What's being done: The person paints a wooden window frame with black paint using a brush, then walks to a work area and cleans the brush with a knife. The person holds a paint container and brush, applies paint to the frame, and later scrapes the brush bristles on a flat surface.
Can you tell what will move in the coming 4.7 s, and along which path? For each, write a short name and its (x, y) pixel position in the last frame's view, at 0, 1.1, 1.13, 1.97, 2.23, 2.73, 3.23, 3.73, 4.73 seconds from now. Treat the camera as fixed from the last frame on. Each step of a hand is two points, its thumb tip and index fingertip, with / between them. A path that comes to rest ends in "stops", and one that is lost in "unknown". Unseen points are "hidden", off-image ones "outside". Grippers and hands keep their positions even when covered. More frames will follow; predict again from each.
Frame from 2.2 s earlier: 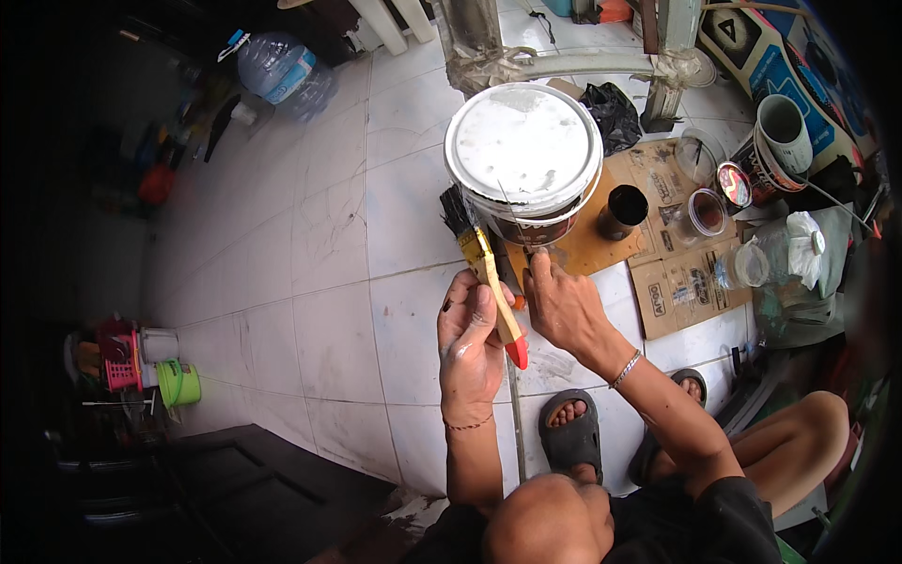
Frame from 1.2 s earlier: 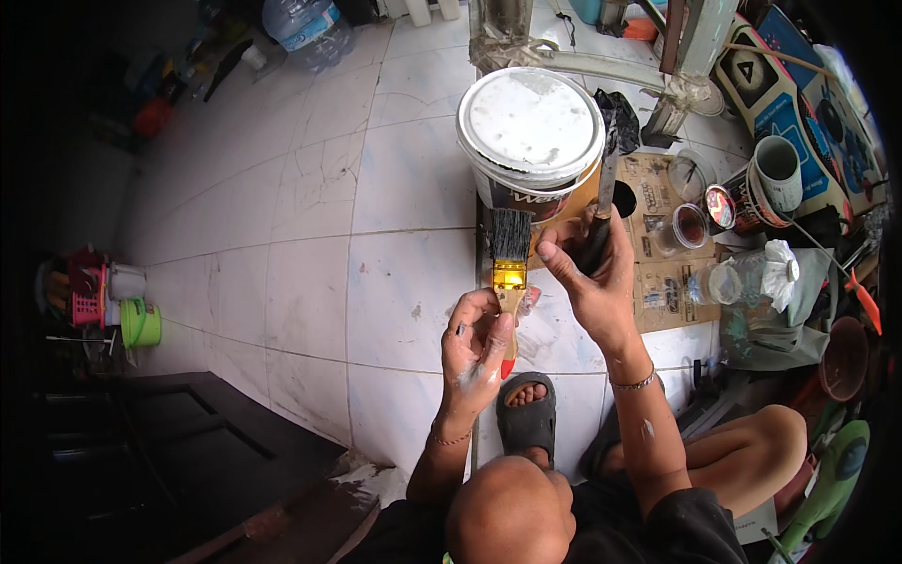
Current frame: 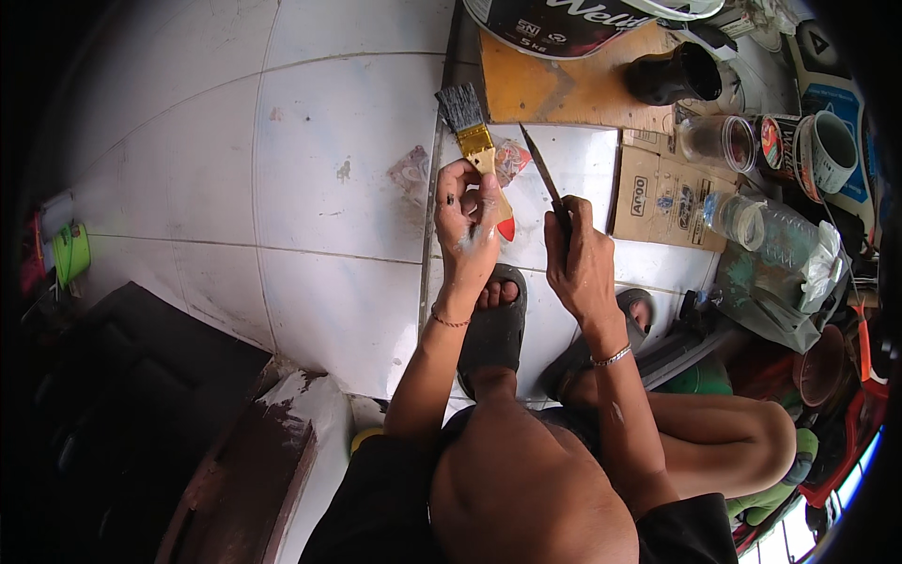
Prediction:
wooden paintbrush with red tip: (481, 158) (481, 159) (481, 158) (403, 150) (419, 165) (453, 167) (467, 171) (472, 169) (467, 149)
knife with black handle: (554, 195) (516, 173) (516, 172) (639, 196) (607, 193) (594, 204) (592, 155) (568, 123) (536, 203)
left hand: (493, 178)/(482, 163) (490, 177)/(482, 168) (490, 177)/(482, 169) (405, 165)/(411, 152) (424, 185)/(418, 170) (471, 192)/(437, 177) (474, 204)/(454, 182) (479, 209)/(461, 185) (476, 177)/(456, 154)
right hand: (547, 220)/(563, 204) (513, 226)/(536, 178) (512, 227)/(535, 177) (604, 211)/(603, 216) (594, 217)/(595, 211) (591, 226)/(592, 220) (524, 169)/(557, 170) (503, 150)/(539, 134) (525, 227)/(532, 223)

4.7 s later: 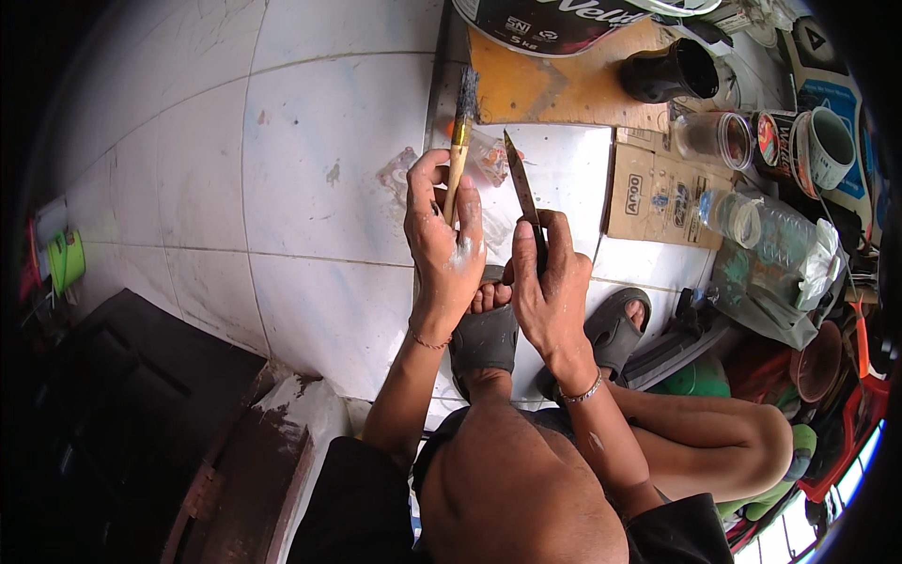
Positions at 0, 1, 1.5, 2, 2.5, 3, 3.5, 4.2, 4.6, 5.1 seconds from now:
wooden paintbrush with red tip: (458, 151) (468, 155) (469, 155) (468, 154) (469, 155) (467, 155) (467, 151) (468, 152) (463, 152) (381, 168)
knife with black handle: (528, 206) (501, 172) (498, 169) (495, 166) (499, 169) (500, 170) (512, 176) (498, 159) (493, 150) (535, 188)
left hand: (467, 180)/(446, 156) (484, 182)/(462, 159) (493, 180)/(466, 160) (513, 197)/(463, 161) (490, 181)/(466, 161) (486, 183)/(465, 162) (482, 179)/(459, 155) (499, 184)/(464, 158) (501, 188)/(458, 161) (393, 197)/(381, 181)
right hand: (518, 230)/(525, 226) (496, 206)/(508, 196) (490, 213)/(509, 187) (490, 231)/(508, 193) (493, 231)/(509, 201) (494, 223)/(510, 201) (506, 220)/(521, 210) (495, 206)/(512, 169) (497, 209)/(511, 184) (536, 223)/(544, 205)

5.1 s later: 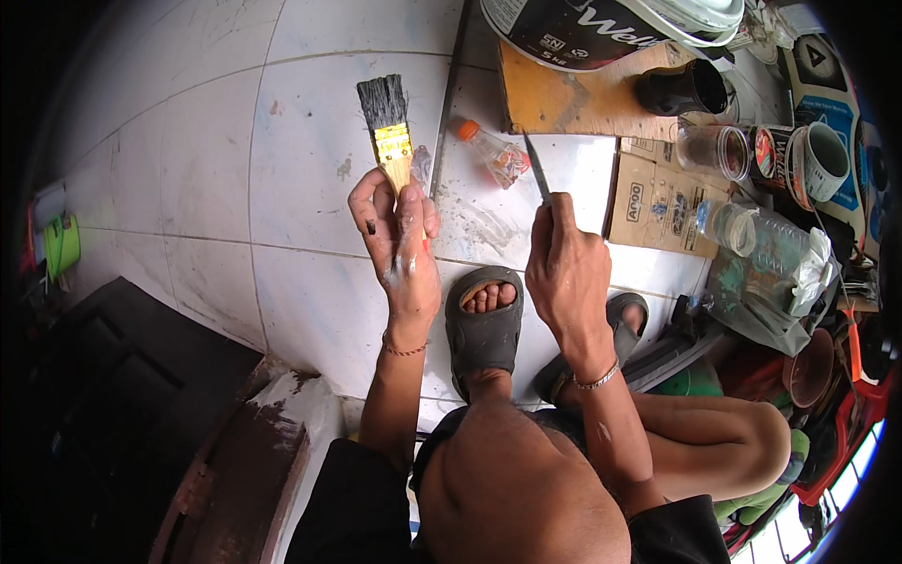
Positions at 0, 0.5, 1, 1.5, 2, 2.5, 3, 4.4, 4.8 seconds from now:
wooden paintbrush with red tip: (397, 162) (439, 185) (397, 195) (442, 214) (647, 242) (722, 112) (700, 105) (684, 98) (684, 98)
knife with black handle: (544, 190) (661, 238) (678, 241) (669, 250) (794, 545) (817, 494) hidden (844, 354) (824, 335)
left hand: (409, 191)/(396, 176) (425, 212)/(450, 186) (355, 218)/(414, 201) (440, 235)/(440, 193) (632, 251)/(622, 234) (710, 130)/(687, 130) (697, 119)/(666, 124) (705, 307)/(709, 257) (694, 355)/(706, 309)
right hand: (544, 225)/(552, 208) (657, 255)/(631, 250) (695, 249)/(659, 234) (664, 261)/(655, 259) (789, 550)/(801, 527) (793, 500)/(801, 478) (826, 476)/(826, 468) (856, 368)/(843, 333) (844, 307)/(822, 321)

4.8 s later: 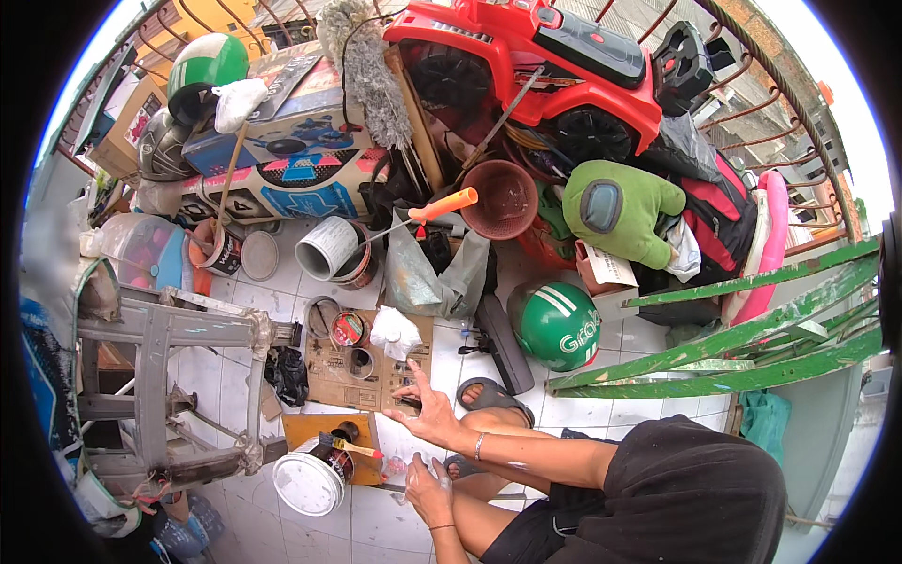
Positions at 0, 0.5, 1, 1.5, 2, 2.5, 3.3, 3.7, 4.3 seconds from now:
knife with black handle: (409, 402) (530, 424) (594, 511) outside (636, 561) outside (718, 489) (704, 400) (609, 405)
left hand: (435, 463)/(418, 456) (408, 543)/(403, 541) (358, 525)/(353, 516) (553, 455)/(550, 450) (678, 487)/(668, 480) (614, 447)/(612, 437) outside outside outside
right hand: (387, 411)/(412, 358) (520, 436)/(557, 394) (587, 516)/(604, 514) outside (638, 559)/outside (649, 562)/outside (710, 495)/(703, 502) (703, 418)/(702, 395) (579, 432)/(596, 413)

